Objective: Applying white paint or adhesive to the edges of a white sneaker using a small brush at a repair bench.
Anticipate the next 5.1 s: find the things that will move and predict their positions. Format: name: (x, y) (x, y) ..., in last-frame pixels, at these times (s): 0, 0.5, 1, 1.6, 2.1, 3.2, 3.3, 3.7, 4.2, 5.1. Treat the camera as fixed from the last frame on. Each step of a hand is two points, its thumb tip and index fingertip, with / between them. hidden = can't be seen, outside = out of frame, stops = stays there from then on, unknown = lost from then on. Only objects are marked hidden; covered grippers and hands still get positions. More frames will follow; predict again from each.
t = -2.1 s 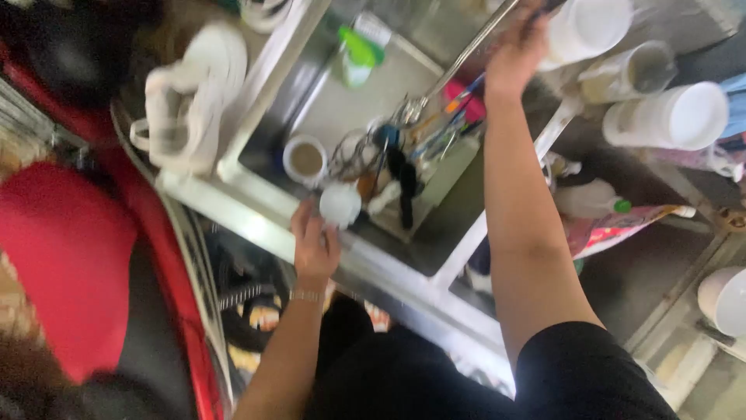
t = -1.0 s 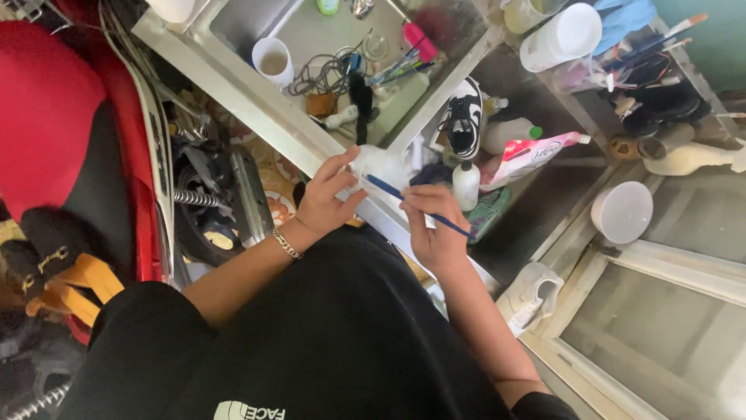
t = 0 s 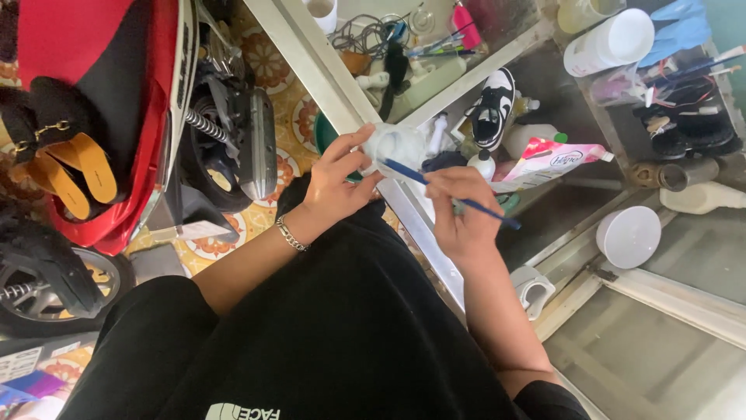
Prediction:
small clear plastic cup of pale blue paste: (395, 150) (343, 132) (303, 122) (303, 120) (346, 141) (358, 141) (361, 140) (359, 139) (358, 137) (349, 135)
blue-handled paintbrush: (443, 190) (371, 171) (319, 165) (309, 171) (383, 170) (406, 188) (401, 190) (401, 182) (385, 179) (393, 183)
left hand: (385, 168)/(363, 172) (329, 148)/(311, 153) (285, 137)/(270, 137) (291, 138)/(272, 141) (334, 158)/(314, 162) (349, 160)/(328, 165) (348, 160)/(329, 165) (346, 157)/(326, 162) (347, 158)/(327, 162) (335, 153)/(320, 161)
right hand: (431, 179)/(431, 184) (360, 163)/(354, 166) (305, 151)/(304, 154) (293, 159)/(288, 162) (371, 163)/(366, 171) (388, 177)/(393, 183) (380, 180)/(387, 184) (383, 173)/(386, 177) (367, 171)/(366, 173) (369, 170)/(372, 174)

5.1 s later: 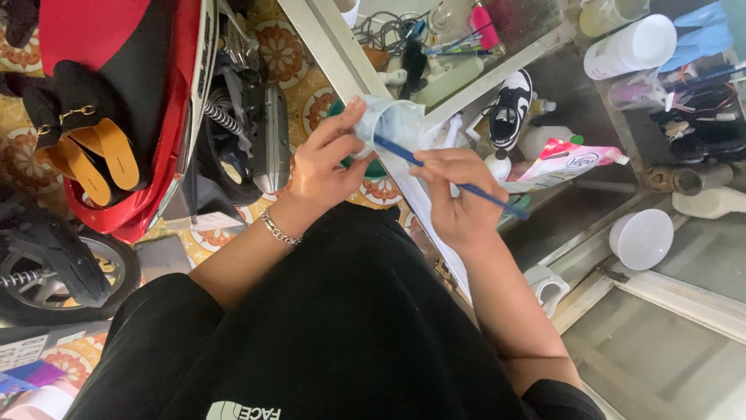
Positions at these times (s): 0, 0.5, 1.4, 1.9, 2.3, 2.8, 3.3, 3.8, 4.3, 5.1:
small clear plastic cup of pale blue paste: (390, 127) (395, 138) (388, 133) (389, 137) (385, 137) (387, 138) (386, 137) (380, 127) (385, 134) (379, 143)
blue-handled paintbrush: (443, 174) (458, 152) (436, 175) (428, 184) (437, 178) (445, 178) (453, 172) (447, 167) (438, 176) (437, 154)
left hand: (375, 145)/(360, 152) (384, 155)/(366, 159) (374, 152)/(353, 156) (376, 154)/(357, 158) (372, 155)/(354, 160) (373, 152)/(357, 161) (366, 154)/(354, 164) (365, 142)/(352, 151) (371, 150)/(355, 160) (368, 158)/(349, 163)
right hand: (419, 160)/(422, 165) (444, 142)/(446, 148) (422, 165)/(419, 175) (419, 177)/(411, 179) (423, 171)/(417, 177) (427, 164)/(433, 171) (437, 158)/(440, 162) (434, 152)/(430, 160) (417, 158)/(407, 165) (428, 146)/(421, 153)

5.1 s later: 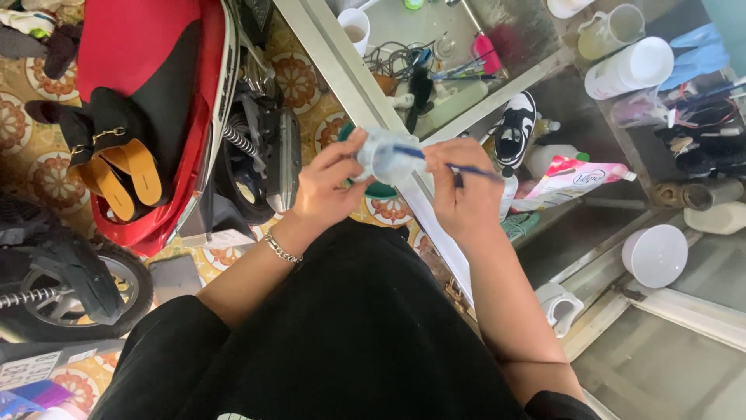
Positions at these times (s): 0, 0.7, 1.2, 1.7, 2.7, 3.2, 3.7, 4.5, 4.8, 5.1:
small clear plastic cup of pale blue paste: (388, 156) (380, 149) (380, 152) (390, 154) (381, 146) (370, 151) (365, 145) (369, 139) (381, 145) (398, 156)
blue-handled paintbrush: (443, 163) (428, 177) (433, 166) (446, 192) (408, 194) (419, 196) (385, 204) (406, 165) (414, 157) (422, 158)
left hand: (378, 170)/(360, 175) (372, 167)/(355, 172) (370, 168)/(352, 173) (380, 172)/(361, 176) (365, 159)/(352, 172) (356, 167)/(344, 178) (353, 159)/(339, 172) (357, 153)/(343, 159) (374, 158)/(358, 160) (393, 169)/(375, 166)
right hand: (434, 155)/(428, 162) (396, 164)/(404, 170) (417, 153)/(416, 163) (428, 183)/(419, 192) (399, 184)/(399, 185) (398, 181)/(388, 184) (368, 196)/(364, 192) (391, 164)/(390, 162) (407, 148)/(399, 151) (418, 149)/(412, 154)

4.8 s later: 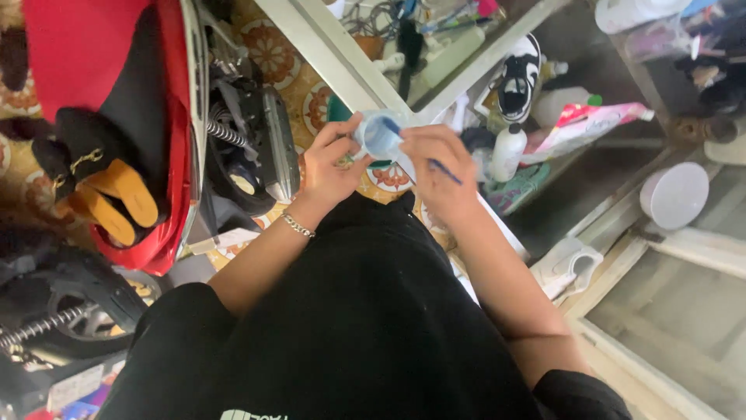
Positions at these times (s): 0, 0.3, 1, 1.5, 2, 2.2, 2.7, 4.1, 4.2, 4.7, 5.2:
small clear plastic cup of pale blue paste: (379, 134) (398, 136) (391, 136) (393, 137) (393, 138) stops
blue-handled paintbrush: (420, 152) (426, 141) (413, 146) (416, 149) (397, 156) (406, 155) (435, 154) (494, 165) (502, 158) (535, 183) (568, 176)
white laceless sneaker: hidden hidden hidden hidden hidden hidden hidden outside outside (423, 79) (468, 114)
left hand: (373, 148)/(357, 153) (393, 150)/(374, 150) (387, 146)/(375, 144) (388, 148)/(376, 147) (385, 149)/(375, 147) (385, 150)/(377, 146) (340, 112)/(326, 84) outside (269, 13)/(284, 33) (370, 96)/(339, 133) (423, 172)/(407, 171)
right hand: (411, 143)/(402, 148) (420, 132)/(414, 139) (407, 145)/(404, 149) (410, 147)/(405, 149) (394, 157)/(389, 158) (401, 152)/(396, 155) (433, 145)/(432, 150) (534, 171)/(529, 181) (547, 166)/(535, 172) (587, 189)/(588, 197) (628, 193)/(632, 193)

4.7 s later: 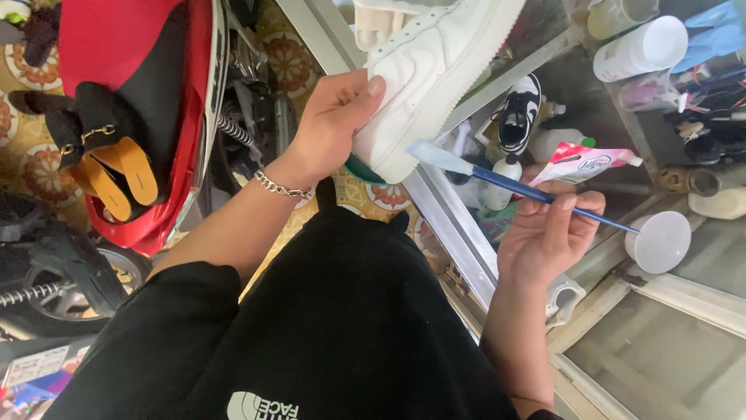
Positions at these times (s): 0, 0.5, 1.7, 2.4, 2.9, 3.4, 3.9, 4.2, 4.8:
blue-handled paintbrush: (522, 189) (554, 190) (571, 201) (555, 209) (562, 177) (588, 158) (573, 176) (571, 162) (543, 195)
white laceless sneaker: (428, 72) (465, 107) (462, 126) (452, 128) (455, 104) (478, 71) (473, 56) (465, 57) (452, 64)
left hand: (378, 81)/(346, 114) (419, 157)/(403, 155) (417, 143)/(384, 168) (409, 145)/(375, 168) (416, 116)/(381, 142) (442, 65)/(404, 93) (436, 50)/(397, 80) (425, 51)/(390, 83) (412, 56)/(369, 87)
right hand: (570, 198)/(570, 206) (608, 211)/(611, 210) (625, 212)/(629, 221) (600, 212)/(608, 222) (608, 186)/(606, 197) (638, 172)/(631, 180) (623, 187)/(622, 197) (613, 181)/(614, 191) (576, 212)/(595, 216)

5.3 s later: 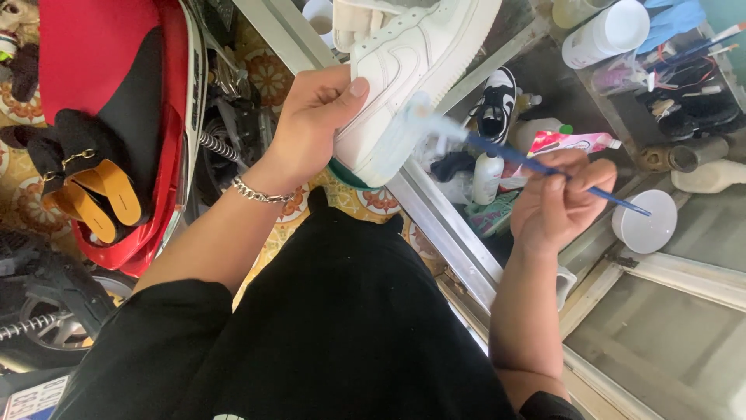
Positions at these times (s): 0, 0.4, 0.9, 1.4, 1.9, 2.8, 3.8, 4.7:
blue-handled paintbrush: (527, 162) (529, 175) (546, 167) (534, 183) (538, 180) (533, 161) (520, 156) (392, 154)
white laceless sneaker: (410, 78) (413, 94) (414, 101) (405, 103) (393, 115) (373, 121) (353, 124) (271, 109)
left hand: (362, 80)/(327, 112) (364, 102)/(328, 131) (363, 112)/(324, 141) (358, 116)/(318, 147) (347, 125)/(310, 153) (327, 131)/(290, 158) (305, 132)/(273, 159) (246, 115)/(228, 147)
right hand: (556, 175)/(574, 183) (558, 186)/(574, 195) (576, 187)/(592, 196) (567, 192)/(583, 209) (577, 190)/(589, 196) (571, 167)/(579, 176) (554, 158)/(562, 168) (385, 152)/(387, 152)

